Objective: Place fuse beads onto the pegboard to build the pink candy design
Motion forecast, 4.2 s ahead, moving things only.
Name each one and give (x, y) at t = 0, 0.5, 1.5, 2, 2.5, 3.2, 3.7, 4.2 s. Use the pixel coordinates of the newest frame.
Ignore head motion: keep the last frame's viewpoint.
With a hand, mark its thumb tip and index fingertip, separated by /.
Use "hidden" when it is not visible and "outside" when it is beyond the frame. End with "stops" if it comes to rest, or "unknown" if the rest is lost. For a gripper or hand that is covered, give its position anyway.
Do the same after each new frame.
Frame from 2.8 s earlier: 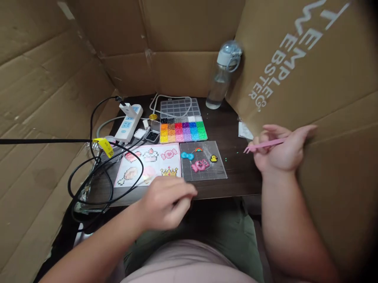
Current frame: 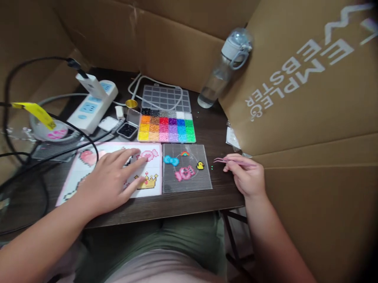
pink tweezers: (235, 162) (235, 165) (230, 132) (210, 130) (238, 168) (234, 171) (225, 133) (248, 151)
left hand: (142, 176)/(148, 159) (130, 168)/(147, 161) stops
right hand: (228, 162)/(229, 161) (227, 164)/(225, 167) (219, 126)/(216, 131) (201, 129)/(198, 132) (230, 166)/(227, 167) (226, 168)/(222, 169) (214, 132)/(211, 134) (238, 151)/(235, 150)

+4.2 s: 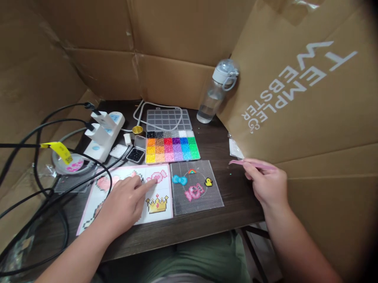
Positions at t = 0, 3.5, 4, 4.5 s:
pink tweezers: (253, 164) (251, 171) (252, 174) hidden
right hand: (243, 165)/(240, 164) (249, 169)/(246, 170) (248, 172)/(243, 175) unknown

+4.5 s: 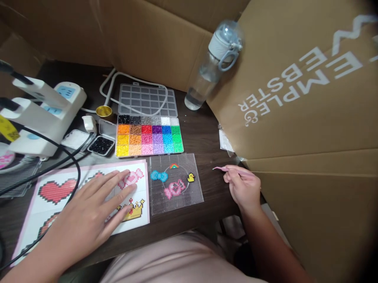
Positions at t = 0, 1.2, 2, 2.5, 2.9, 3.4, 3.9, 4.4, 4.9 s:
pink tweezers: hidden (207, 137) (215, 128) (214, 129) (216, 129) (217, 128) (213, 128) (216, 131) (214, 131)
left hand: (124, 207)/(136, 187) (123, 203)/(133, 187) (125, 204)/(128, 187) (122, 202)/(127, 187) (120, 201)/(127, 187) (117, 202)/(122, 195) (101, 204)/(121, 194) (129, 180)/(119, 193) (121, 179)/(120, 184)

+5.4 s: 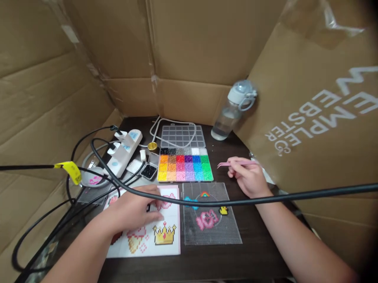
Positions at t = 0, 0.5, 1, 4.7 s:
pink tweezers: (238, 164) (209, 160) (199, 169) (231, 216)
right hand: (229, 161)/(229, 164) (199, 163)/(198, 163) (189, 170)/(189, 171) (218, 216)/(217, 217)

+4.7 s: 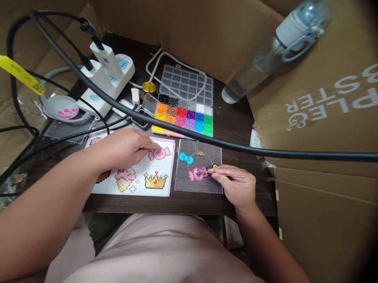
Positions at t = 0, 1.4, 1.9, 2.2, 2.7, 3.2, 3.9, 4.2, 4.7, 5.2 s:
pink tweezers: (226, 173) (227, 173) (236, 126) (204, 124) (203, 126) (202, 127) (238, 133) (236, 174) (226, 173) (226, 172)
right hand: (211, 172)/(211, 173) (211, 172)/(212, 174) (221, 127)/(221, 126) (192, 123)/(191, 125) (191, 124)/(191, 126) (191, 125)/(191, 128) (222, 131)/(222, 131) (225, 171)/(224, 172) (213, 170)/(211, 171) (211, 171)/(209, 173)

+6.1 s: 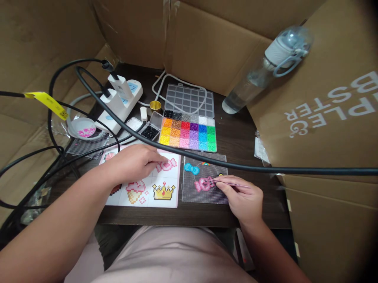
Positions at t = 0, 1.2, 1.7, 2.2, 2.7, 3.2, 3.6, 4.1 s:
pink tweezers: (232, 183) (205, 138) (206, 137) (241, 171) (234, 184) stops
right hand: (217, 180)/(215, 182) (195, 138)/(194, 140) (195, 137)/(195, 139) (228, 168)/(227, 169) (221, 182)/(219, 184) stops

